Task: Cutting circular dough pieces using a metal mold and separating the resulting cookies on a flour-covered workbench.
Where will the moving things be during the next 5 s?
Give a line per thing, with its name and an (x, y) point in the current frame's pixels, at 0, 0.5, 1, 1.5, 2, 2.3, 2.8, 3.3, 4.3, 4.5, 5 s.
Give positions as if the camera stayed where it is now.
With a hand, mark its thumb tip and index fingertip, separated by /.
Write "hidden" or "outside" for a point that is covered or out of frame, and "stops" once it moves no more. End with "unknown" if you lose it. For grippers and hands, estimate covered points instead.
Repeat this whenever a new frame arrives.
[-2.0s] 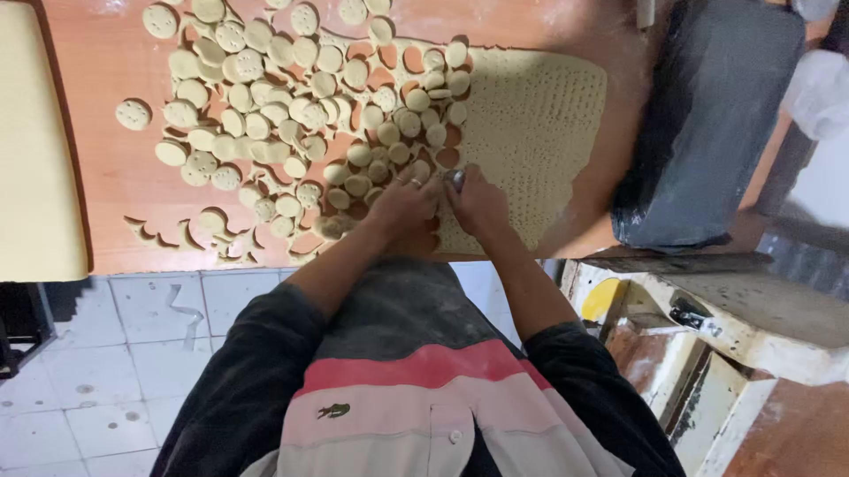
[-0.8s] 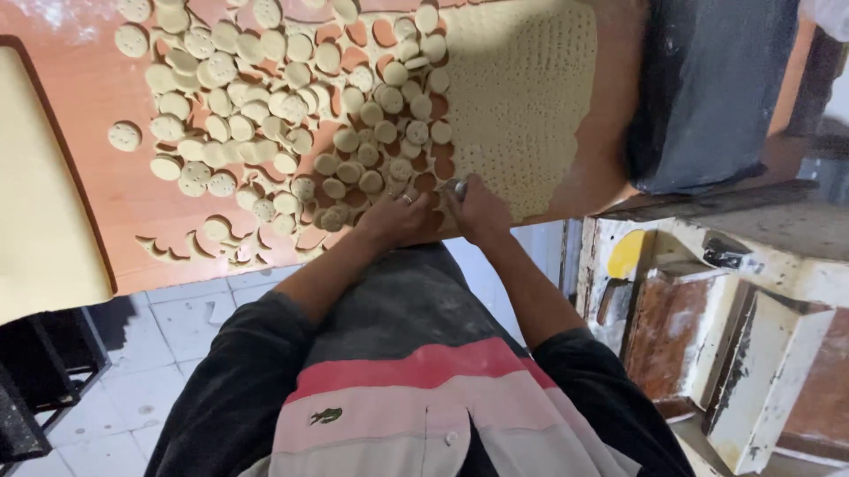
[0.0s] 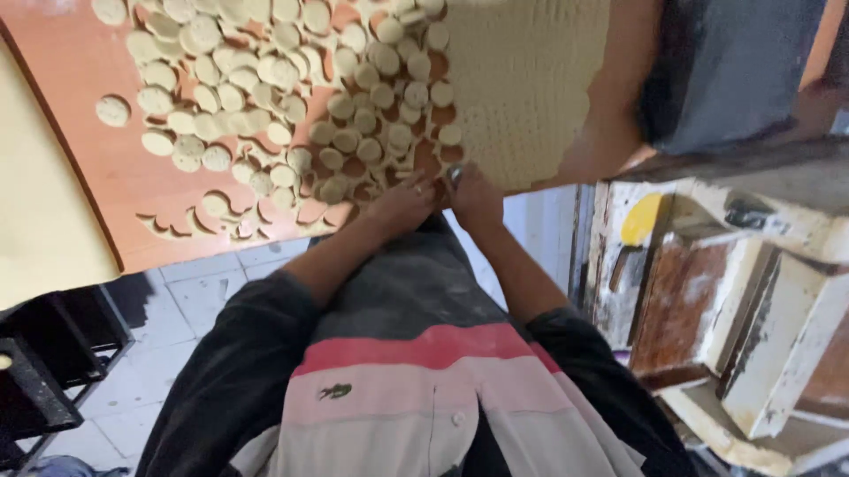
small round metal cookie cutter: (455, 174) (479, 141) outside outside outside (441, 32) (438, 60) (438, 90) (452, 132) (452, 130) (463, 148)
left hand: (429, 208)/(428, 201) (445, 203)/(462, 190) (433, 160)/(434, 134) (427, 166)/(432, 139) (423, 161)/(431, 143) (420, 182)/(440, 141) (417, 168)/(428, 140) (420, 188)/(427, 152) (428, 190)/(434, 166) (431, 189)/(434, 165) (436, 187)/(448, 159)
right hand: (444, 180)/(473, 166) (476, 139)/(493, 145) outside outside outside/(465, 6) (433, 42)/(466, 10) (428, 73)/(461, 46) (432, 96)/(459, 84) (442, 137)/(471, 135) (440, 135)/(474, 118) (452, 159)/(486, 142)

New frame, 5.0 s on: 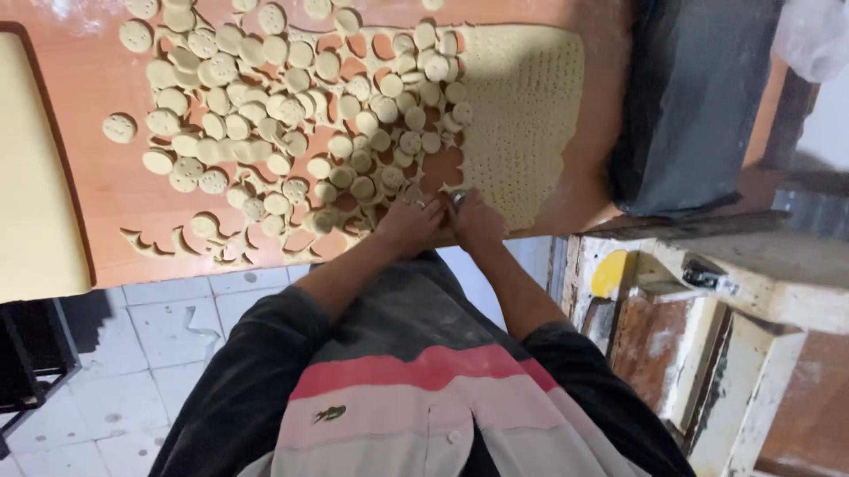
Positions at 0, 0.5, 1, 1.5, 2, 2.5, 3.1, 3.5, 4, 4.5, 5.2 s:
small round metal cookie cutter: (456, 197) (460, 217) (484, 165) (447, 42) (466, 59) (470, 64) (465, 102) (452, 121) (458, 140) (452, 164) (454, 179)
left hand: (429, 231)/(441, 207) (421, 238)/(426, 225) (431, 239)/(421, 226) (422, 207)/(432, 187) (422, 202)/(429, 183) (422, 213)/(431, 195) (414, 208)/(422, 193) (421, 224)/(427, 203) (426, 223)/(435, 203) (425, 224)/(423, 214) (425, 218)/(427, 207)
right hand: (447, 207)/(477, 194) (451, 216)/(474, 224) (480, 158)/(490, 173) (432, 49)/(459, 46) (457, 57)/(479, 62) (462, 56)/(474, 77) (458, 93)/(478, 109) (442, 120)/(473, 108) (448, 146)/(477, 137) (447, 171)/(472, 159) (446, 183)/(473, 169)

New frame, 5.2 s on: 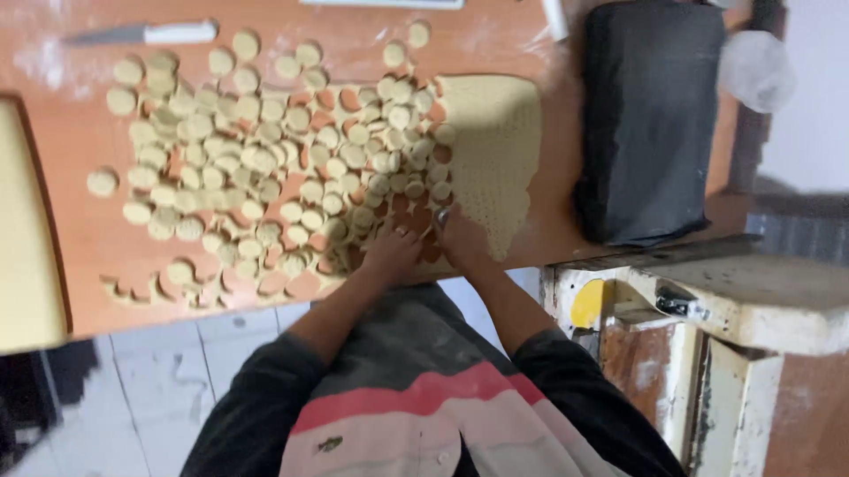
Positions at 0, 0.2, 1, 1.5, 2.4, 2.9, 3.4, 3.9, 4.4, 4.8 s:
small round metal cookie cutter: (442, 217) (470, 215) (454, 251) (489, 197) (454, 87) (480, 91) (456, 90) (441, 77) (456, 102) (446, 105)
left hand: (414, 255)/(416, 244) (412, 256)/(413, 249) (420, 267)/(407, 250) (420, 250)/(415, 242) (439, 200)/(431, 194) (423, 244)/(416, 236) (422, 241)/(416, 233) (422, 242)/(417, 229) (422, 248)/(415, 238) (428, 257)/(431, 240)
right hand: (434, 221)/(458, 208) (467, 213)/(476, 220) (445, 254)/(470, 242) (490, 191)/(498, 198) (446, 88)/(469, 90) (476, 88)/(491, 93) (448, 92)/(469, 88) (427, 73)/(454, 76) (446, 105)/(466, 108) (452, 102)/(447, 112)

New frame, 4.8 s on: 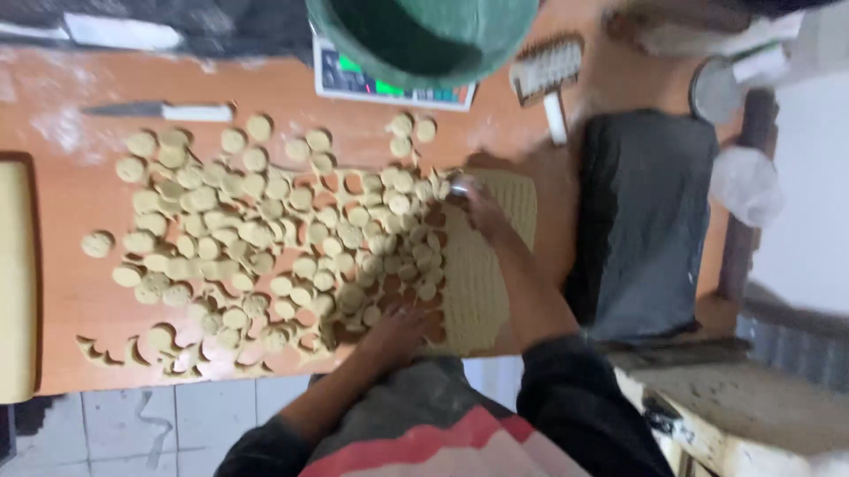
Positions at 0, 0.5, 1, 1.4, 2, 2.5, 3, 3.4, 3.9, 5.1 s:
small round metal cookie cutter: (459, 189) (469, 212) (468, 230) (482, 231) (480, 255) (483, 271) (476, 274) (459, 295) (463, 310) (499, 300)
left hand: (425, 339)/(429, 320) (422, 329)/(434, 307) (415, 322)/(418, 304) (416, 323)/(422, 306) (414, 333)/(419, 317) (412, 335)/(420, 320) (413, 344)/(421, 329) (411, 341)/(415, 328) (414, 339)/(424, 322) (424, 340)/(413, 327)
right hand: (465, 190)/(459, 195) (460, 213)/(488, 204) (461, 230)/(482, 227) (474, 230)/(490, 232) (469, 254)/(486, 252) (472, 267)/(490, 266) (482, 269)/(485, 269) (451, 301)/(473, 294) (457, 315)/(483, 306) (501, 290)/(499, 318)

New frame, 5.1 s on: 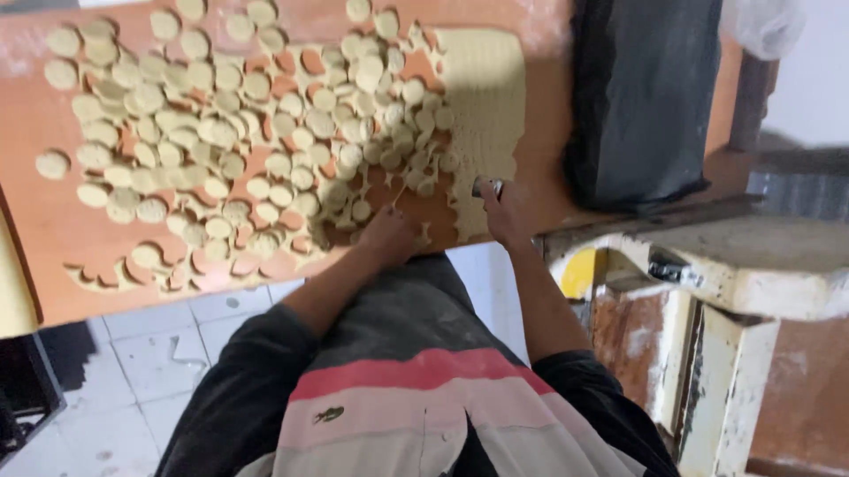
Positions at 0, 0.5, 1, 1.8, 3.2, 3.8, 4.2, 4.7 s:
small round metal cookie cutter: (486, 188) (457, 52) (446, 27) (472, 54) (484, 102) (474, 123) (453, 144) (461, 165)
left hand: (416, 246)/(404, 236) (440, 198)/(443, 177) (433, 211)/(458, 188) (442, 216)/(427, 219) (440, 233)/(434, 224) (433, 228)/(433, 225) (433, 229)/(439, 216) (420, 235)/(428, 225)
right hand: (486, 178)/(488, 208) (454, 52)/(473, 48) (426, 29)/(444, 39) (477, 42)/(478, 55) (492, 91)/(487, 102) (466, 106)/(473, 117) (455, 151)/(476, 122) (450, 167)/(475, 157)

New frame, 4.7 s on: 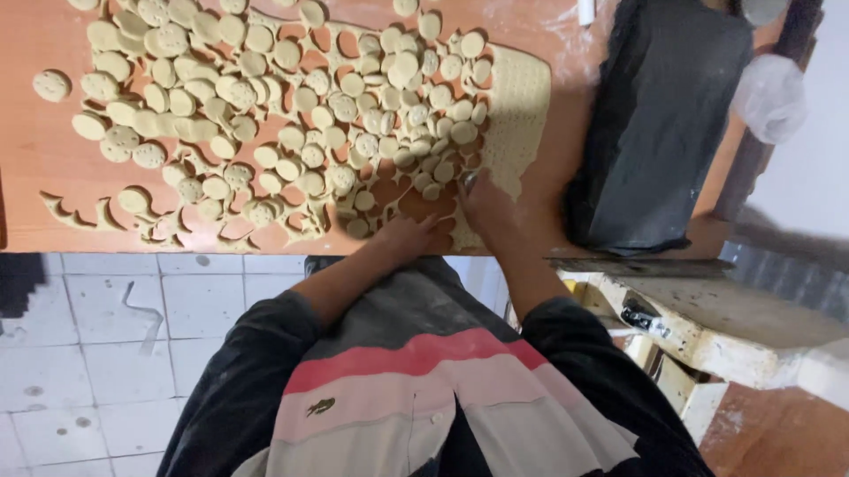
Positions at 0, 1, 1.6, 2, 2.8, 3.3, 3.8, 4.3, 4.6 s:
small round metal cookie cutter: (470, 182) (482, 211) (485, 222) (469, 225) (481, 56) (491, 73) (499, 100) (512, 94) (490, 112)
left hand: (417, 242)/(427, 233) (417, 240)/(436, 214) (422, 250)/(429, 243) (425, 241)/(421, 239) (443, 221)/(444, 206) (437, 221)/(445, 207) (439, 221)/(446, 209) (439, 217)/(450, 206) (438, 222)/(455, 201)
right hand: (460, 182)/(484, 176) (475, 220)/(483, 216) (479, 218)/(488, 237) (464, 217)/(468, 244) (465, 66)/(496, 45) (475, 79)/(500, 69) (490, 99)/(493, 93) (506, 90)/(510, 106) (482, 115)/(511, 104)

